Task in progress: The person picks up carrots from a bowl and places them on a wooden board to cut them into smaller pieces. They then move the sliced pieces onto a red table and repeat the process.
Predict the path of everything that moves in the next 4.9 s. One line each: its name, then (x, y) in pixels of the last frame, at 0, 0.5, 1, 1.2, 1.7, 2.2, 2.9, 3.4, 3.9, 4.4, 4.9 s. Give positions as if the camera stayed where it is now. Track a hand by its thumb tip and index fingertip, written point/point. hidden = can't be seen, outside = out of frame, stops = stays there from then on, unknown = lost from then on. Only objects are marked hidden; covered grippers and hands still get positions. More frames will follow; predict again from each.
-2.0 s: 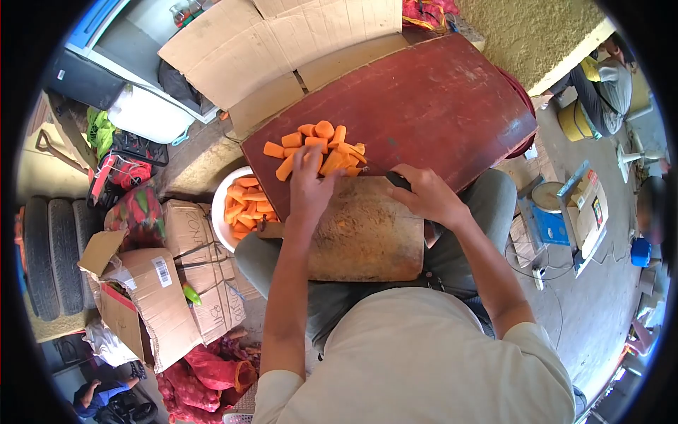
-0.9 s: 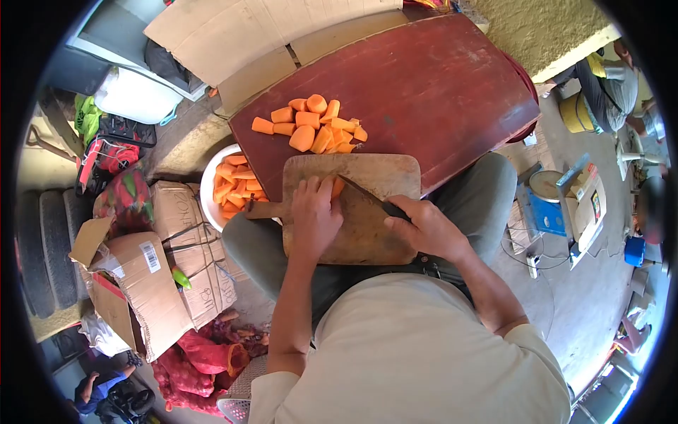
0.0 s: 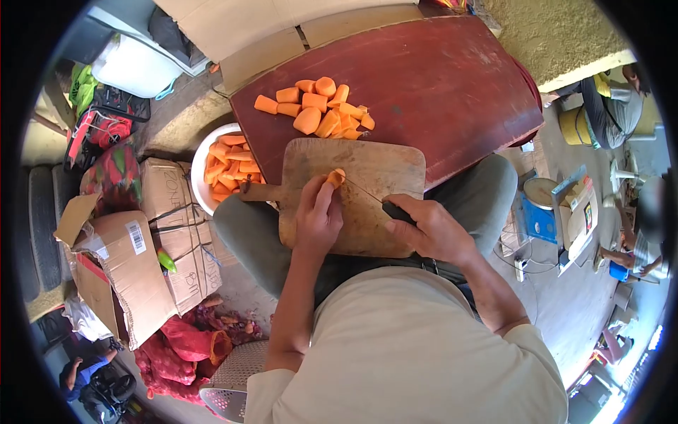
black-handled kitchen knife: (373, 197) (364, 204) (364, 204) (364, 203) (357, 206) (345, 190) (347, 196) stops
left hand: (336, 193)/(333, 180) (329, 200)/(332, 184) (331, 197)/(331, 187) (330, 198)/(331, 185) (332, 205)/(332, 187) (333, 199)/(330, 185) (327, 205)/(330, 187) (330, 201)/(329, 184) (325, 209)/(329, 186) stops
right hand: (390, 227)/(388, 205) (384, 238)/(382, 209) (387, 235)/(385, 210) (390, 235)/(386, 210) (383, 241)/(380, 217) (364, 214)/(368, 199) (372, 227)/(370, 207) (379, 229)/(377, 209) (366, 222)/(367, 204) (380, 230)/(369, 202) (366, 221)/(364, 204)

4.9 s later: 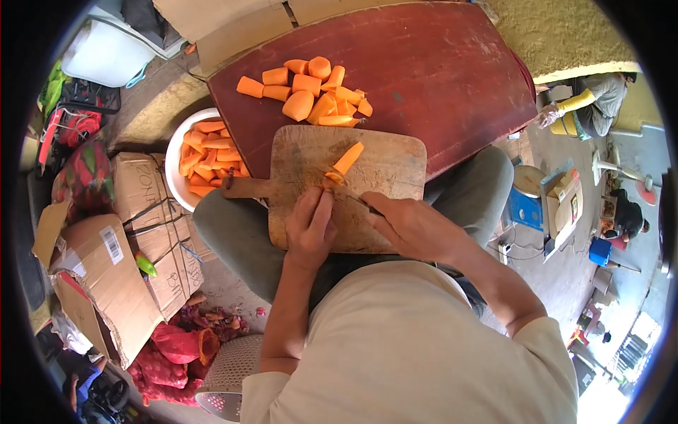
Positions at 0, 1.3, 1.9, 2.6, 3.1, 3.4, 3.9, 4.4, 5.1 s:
black-handled kitchen knife: (352, 196) (351, 198) (342, 191) (348, 199) (348, 191) (346, 198) (350, 199) (347, 199) (400, 164)
slim peeled carrot piece: (331, 183) (330, 185) (332, 184) (329, 185) (330, 186) (327, 189) (330, 188) (330, 187) (348, 171)
left hand: (322, 204)/(329, 186) (322, 201)/(327, 185) (320, 201)/(328, 187) (323, 202)/(327, 187) (323, 201)/(328, 189) (326, 197)/(326, 186) (326, 198)/(327, 188) (323, 202)/(329, 188) (346, 189)/(342, 166)
right hand: (372, 222)/(368, 202) (368, 226)/(361, 200) (365, 218)/(361, 196) (371, 232)/(365, 207) (365, 214)/(365, 198) (366, 221)/(364, 200) (373, 230)/(366, 206) (368, 227)/(365, 207) (412, 179)/(414, 189)

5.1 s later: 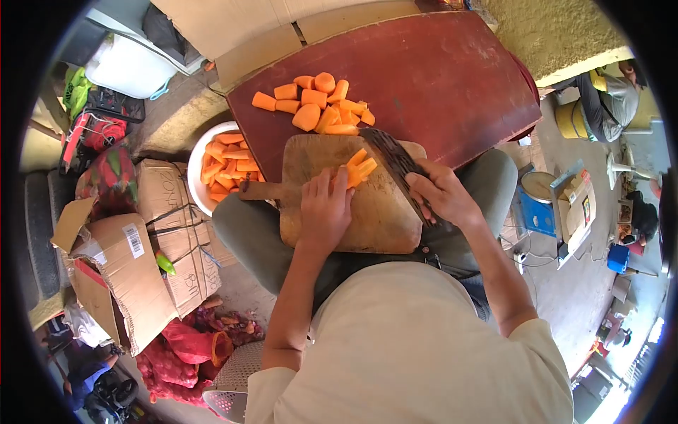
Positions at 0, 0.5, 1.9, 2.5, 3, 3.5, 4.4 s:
black-handled kitchen knife: (396, 165) (390, 160) (360, 183) (350, 197) (320, 179) (363, 196) (354, 193)
slim peeled carrot piece: (351, 175) (350, 121) hidden hidden hidden hidden hidden
thick peeled carrot chunk: (306, 117) (306, 117) (324, 186) (315, 188) (314, 189) (338, 192) (337, 194)
left hand: (349, 191)/(345, 169) (353, 144)/(354, 122) (330, 199)/(324, 180) (325, 199)/(319, 182) (324, 201)/(319, 185) (345, 207)/(340, 191) (345, 209)/(342, 193)
right hand: (408, 178)/(411, 188) (392, 147)/(388, 160) (380, 203)/(372, 182) (370, 221)/(367, 204) (332, 197)/(329, 182) (385, 229)/(382, 200) (370, 217)/(367, 197)

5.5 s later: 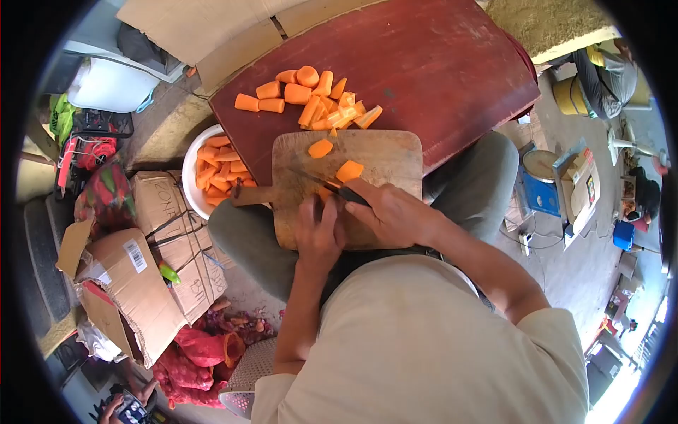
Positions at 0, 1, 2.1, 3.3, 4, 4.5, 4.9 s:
black-handled kitchen knife: (328, 183) (362, 212) (363, 215) (340, 208) (346, 200) (352, 214) (351, 217)
left hand: (335, 210)/(332, 193) (331, 209)/(331, 194) (330, 211)/(331, 197) (327, 215)/(324, 199) (321, 211)/(323, 202) (319, 216)/(321, 202) (322, 223)/(323, 202)
right hand: (349, 210)/(350, 192) (391, 240)/(383, 212) (390, 243)/(384, 217) (362, 235)/(362, 210) (378, 230)/(377, 209) (378, 240)/(380, 219) (375, 243)/(375, 218)

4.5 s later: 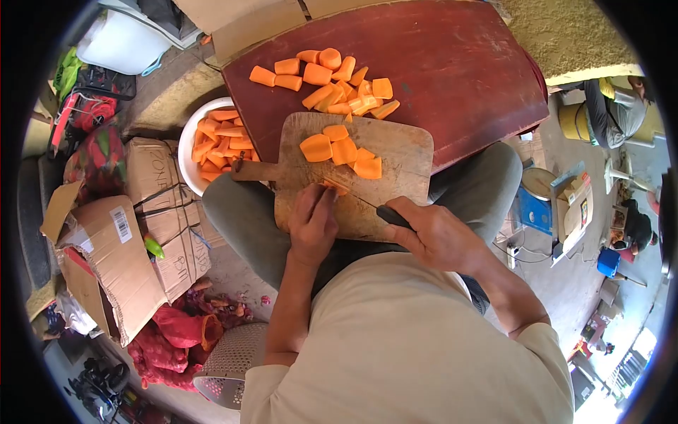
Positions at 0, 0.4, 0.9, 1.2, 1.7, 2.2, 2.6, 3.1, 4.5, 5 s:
black-handled kitchen knife: (364, 201) (363, 204) (348, 197) (337, 185) (361, 198) (355, 204) (346, 203) (342, 190) (347, 197) (351, 197)
right hand: (389, 231)/(392, 210) (386, 234)/(387, 208) (370, 225)/(371, 203) (360, 212)/(361, 190) (385, 231)/(386, 205) (379, 233)/(382, 210) (371, 231)/(376, 211) (366, 218)/(360, 190) (373, 226)/(371, 200) (373, 222)/(378, 207)

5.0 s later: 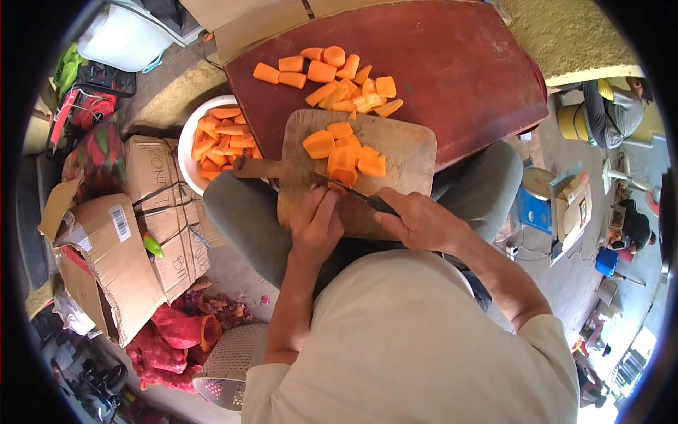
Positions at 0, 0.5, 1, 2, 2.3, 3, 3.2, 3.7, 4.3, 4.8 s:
black-handled kitchen knife: (356, 194) (363, 188) (419, 177) (375, 145) (369, 175) (368, 151) (370, 173) (360, 178) (371, 191) (338, 177)
thick peeled carrot chunk: (336, 188) (339, 188) (335, 185) (330, 189) (332, 192) (330, 184) (329, 166) (326, 171) stops
bunch of flat carrot slices: (343, 154) (343, 154) (343, 154) (347, 123) (355, 96) stops
left hand: (331, 198)/(335, 189) (340, 195)/(335, 183) (331, 189)/(326, 176) (340, 197)/(325, 178) (341, 200)/(328, 180) (339, 194)/(328, 173) (337, 178)/(325, 159) (334, 176)/(326, 163) (328, 178)/(319, 167) (319, 180)/(316, 166)
right hand: (378, 219)/(383, 204) (387, 213)/(384, 198) (439, 209)/(437, 197) (399, 166)/(391, 149) (399, 197)/(388, 175) (390, 173)/(387, 151) (390, 201)/(389, 186) (381, 205)/(377, 187) (393, 220)/(389, 201) (362, 212)/(363, 188)

